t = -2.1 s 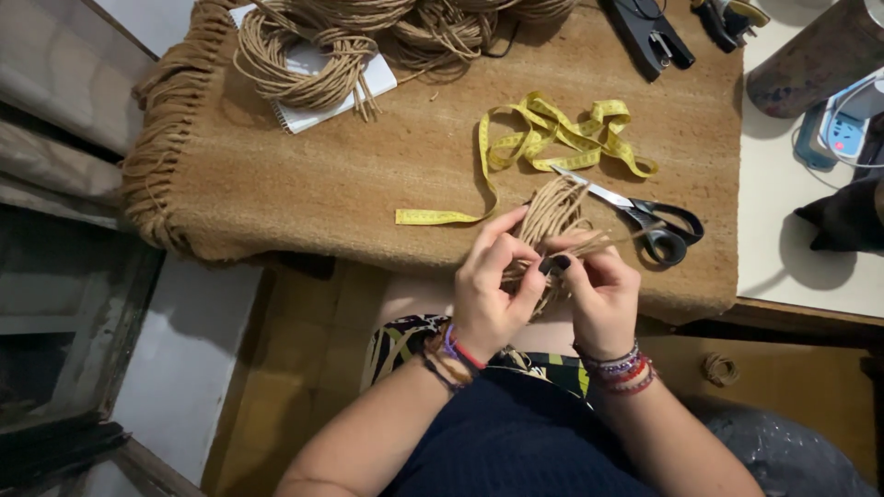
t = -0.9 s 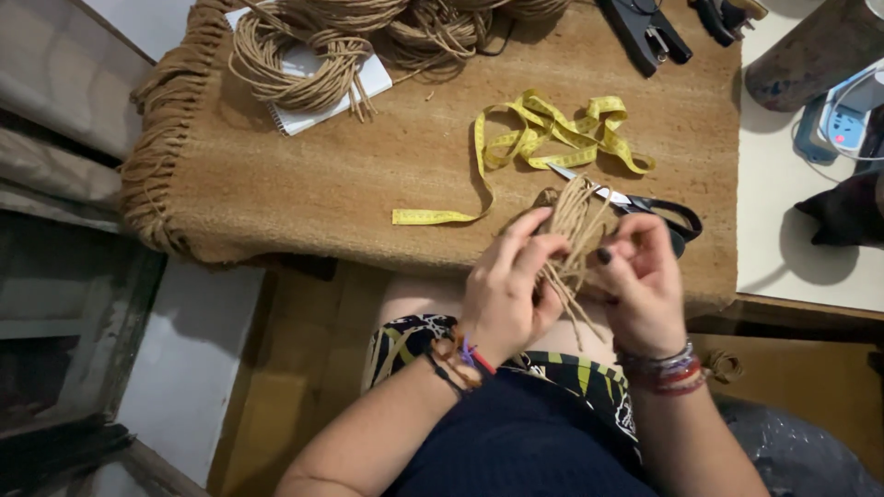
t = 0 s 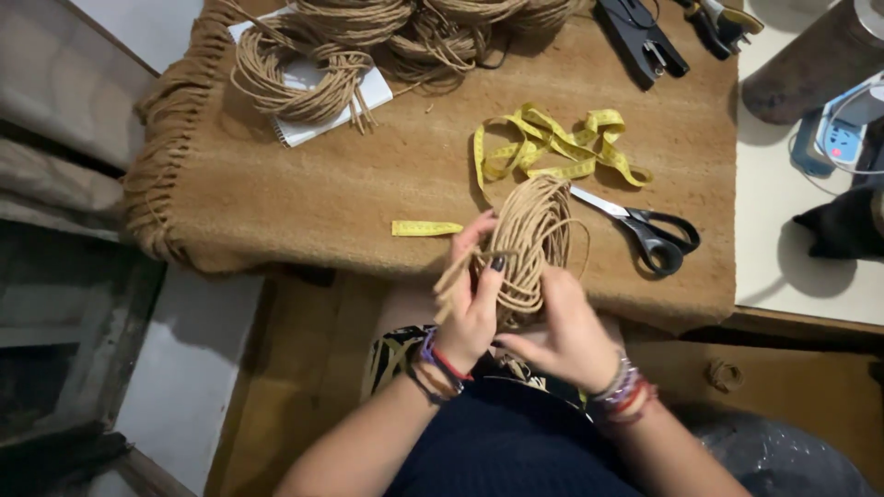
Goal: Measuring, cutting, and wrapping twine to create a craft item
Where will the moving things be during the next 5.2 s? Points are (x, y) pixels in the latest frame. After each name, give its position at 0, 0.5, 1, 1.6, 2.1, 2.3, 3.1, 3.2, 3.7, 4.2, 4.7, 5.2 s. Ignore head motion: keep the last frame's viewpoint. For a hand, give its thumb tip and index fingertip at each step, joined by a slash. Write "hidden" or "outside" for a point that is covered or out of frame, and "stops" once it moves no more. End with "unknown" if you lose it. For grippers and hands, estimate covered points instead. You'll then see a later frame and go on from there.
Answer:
coiled bundle of tan twine: (530, 243) (495, 239) (541, 205) (679, 45) outside (692, 11) stops
long strand of tan twine: hidden hidden hidden hidden hidden hidden hidden hidden (669, 454) (677, 475) (732, 414) (731, 381)
left hand: (495, 257)/(501, 230) (395, 233)/(419, 260) (442, 237)/(430, 207) (534, 177)/(542, 151) (591, 117)/(605, 105) (606, 130)/(625, 112) (752, 422)/(786, 427) (768, 438)/(804, 446) (764, 470)/(794, 475) (763, 481)/(795, 492) (761, 447)/(808, 428) (721, 383)/(729, 380)
right hand: (494, 337)/(522, 258) (475, 319)/(501, 252) (512, 293)/(536, 270) (600, 122)/(624, 105) (627, 69)/(681, 6) (640, 72)/(679, 24) (701, 471)/(755, 448) (686, 486)/(735, 467) (669, 470)/(683, 459) (649, 484)/(652, 460) (704, 438)/(741, 420) (752, 403)/(752, 374)

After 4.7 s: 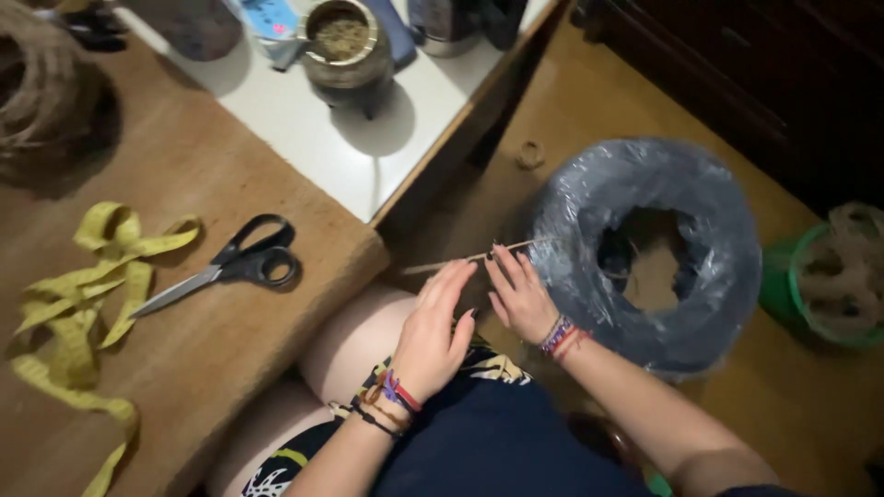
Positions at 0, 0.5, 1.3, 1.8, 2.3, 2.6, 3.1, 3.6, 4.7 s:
long strand of tan twine: (483, 257) (346, 364) (241, 441) (252, 427) (225, 400) (202, 386) (251, 271) (205, 337) (161, 490)
yellow measuring tape: (90, 290) (90, 290) (90, 290) (90, 290) (90, 290) (90, 290) (116, 274) (74, 302) (115, 315)
black-handled scissors: (228, 268) (228, 268) (228, 268) (228, 268) (228, 268) (228, 268) (218, 263) (220, 245) (220, 245)
left hand: (468, 313)/(475, 265) (343, 373)/(350, 358) (203, 487)/(212, 473) (217, 468)/(224, 458) (161, 467)/(172, 459) (152, 440)/(161, 427) (118, 458)/(80, 454) (128, 454)/(104, 460) outside
right hand: (491, 290)/(488, 259) (367, 368)/(338, 356) (290, 415)/(255, 393) (286, 402)/(297, 404) (281, 353)/(279, 349) (251, 354)/(260, 350) (240, 270)/(245, 272) (230, 331)/(202, 341) (224, 443)/(204, 435)

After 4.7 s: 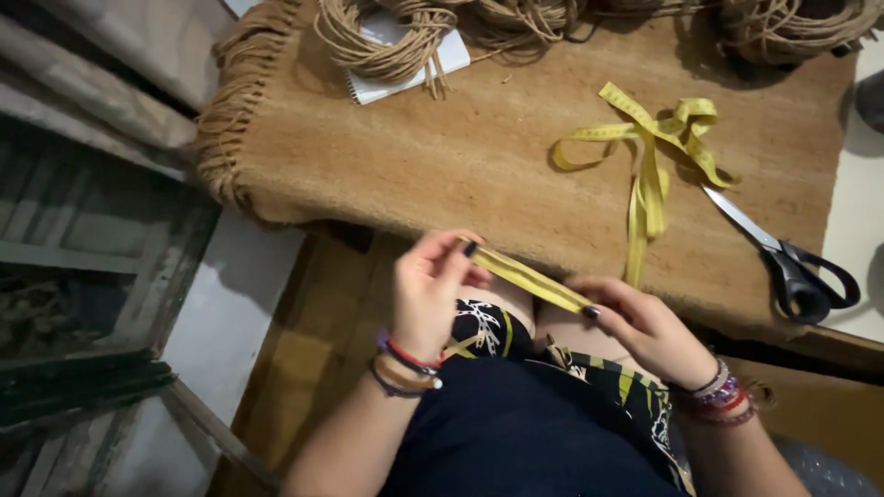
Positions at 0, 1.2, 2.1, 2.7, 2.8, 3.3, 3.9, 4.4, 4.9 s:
long strand of tan twine: (532, 273) (603, 219) (603, 192) (611, 199) (543, 151) (547, 162) (542, 153) (480, 142) (465, 141)
yellow measuring tape: (641, 173) (650, 155) (637, 157) (635, 180) (646, 185) (590, 183) (586, 179) (621, 199) (612, 195)
left hand: (467, 249)/(479, 241) (541, 190)/(545, 202) (587, 176)/(589, 187) (614, 188)/(628, 168) (628, 195)/(631, 200) (507, 154)/(508, 160) (490, 154)/(491, 158) (598, 182)/(591, 185) (591, 176)/(581, 181)
right hand: (585, 306)/(567, 280) (671, 253)/(655, 255) (667, 215)/(650, 214) (665, 218)/(649, 216) (657, 210)/(643, 208) (696, 197)/(686, 197) (697, 201)/(690, 207) (671, 193)/(663, 181) (661, 196)/(656, 188)

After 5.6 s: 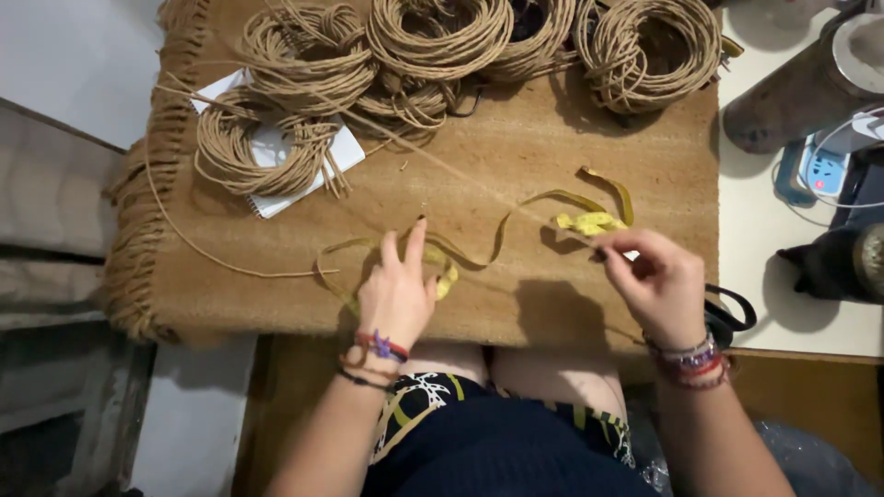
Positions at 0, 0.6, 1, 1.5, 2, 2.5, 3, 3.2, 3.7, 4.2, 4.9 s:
long strand of tan twine: (463, 177) (459, 256) (401, 373) (529, 384) (523, 380) (515, 377) (546, 428) (522, 387) (553, 422) (539, 425) (526, 416)
yellow measuring tape: (500, 242) (542, 214) stops
left hand: (432, 282)/(422, 221) (562, 369)/(569, 355) (546, 417)/(550, 417) (537, 405)/(542, 388) (535, 396)/(540, 380) (429, 344)/(439, 345) (503, 425)/(520, 429) (383, 391)/(393, 384) (512, 429)/(516, 442) (525, 453)/(523, 384) (530, 447)/(520, 377)
right hand: (601, 250)/(594, 241) (594, 333)/(593, 329) (565, 403)/(558, 400) (553, 392)/(523, 391) (540, 382)/(525, 404) (597, 399)/(587, 403) (593, 438)/(584, 428) (669, 410)/(659, 400) (599, 429)/(592, 419) (554, 419)/(552, 424) (528, 421)/(532, 416)

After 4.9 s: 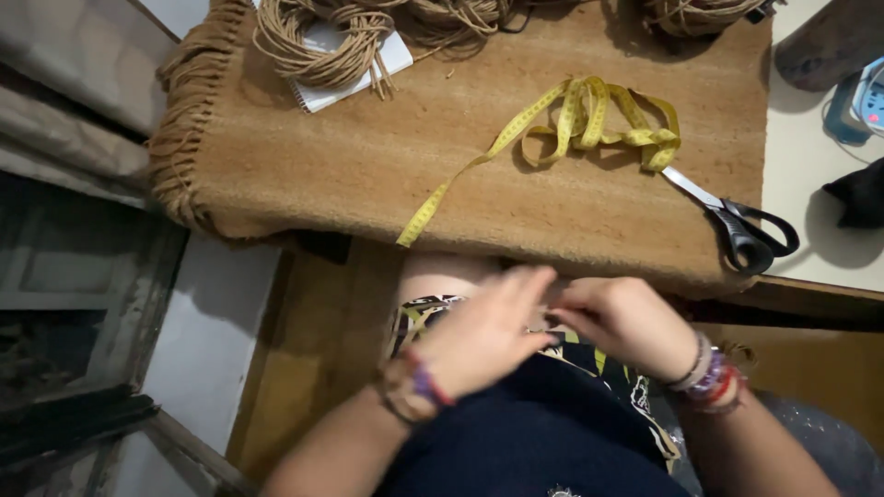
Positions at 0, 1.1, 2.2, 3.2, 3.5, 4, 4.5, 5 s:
long strand of tan twine: (551, 318) (550, 268) (565, 313) (554, 276) (551, 300) (523, 273) (565, 300) (565, 263)
left hand: (554, 341)/(550, 271) (540, 273)/(561, 265) (547, 312)/(573, 258) (441, 289)/(445, 287) (493, 344)/(489, 261) (404, 281)/(395, 289) (530, 312)/(525, 312) (532, 286)/(542, 300)
right hand: (553, 320)/(557, 319) (556, 280)/(540, 324) (556, 306)/(556, 320) (665, 302)/(658, 294) (620, 316)/(628, 318) (653, 303)/(650, 294) (606, 303)/(596, 298) (598, 262)/(587, 265)

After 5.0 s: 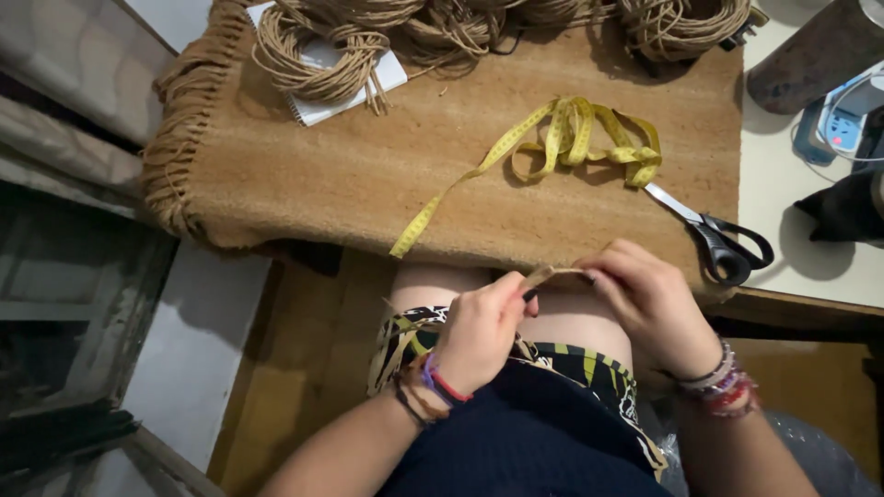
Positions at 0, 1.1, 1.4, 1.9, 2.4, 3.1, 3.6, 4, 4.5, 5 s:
long strand of tan twine: (555, 272) (533, 289) (566, 319) (541, 324) (527, 275) (538, 302) (556, 278) (537, 269) (512, 245) (553, 316)
left hand: (524, 294)/(533, 309) (476, 298)/(499, 236) (521, 328)/(526, 319) (535, 366)/(530, 274) (402, 292)/(390, 299) (429, 306)/(430, 301) (527, 302)/(531, 304) (544, 291)/(569, 289) (478, 213)/(504, 210) (516, 323)/(517, 315)
right hand: (587, 272)/(577, 274) (585, 311)/(585, 318) (608, 326)/(618, 341) (579, 338)/(594, 334) (658, 304)/(660, 302) (644, 323)/(646, 326) (581, 298)/(589, 291) (558, 258)/(536, 245) (563, 297)/(559, 322) (578, 327)/(573, 326)

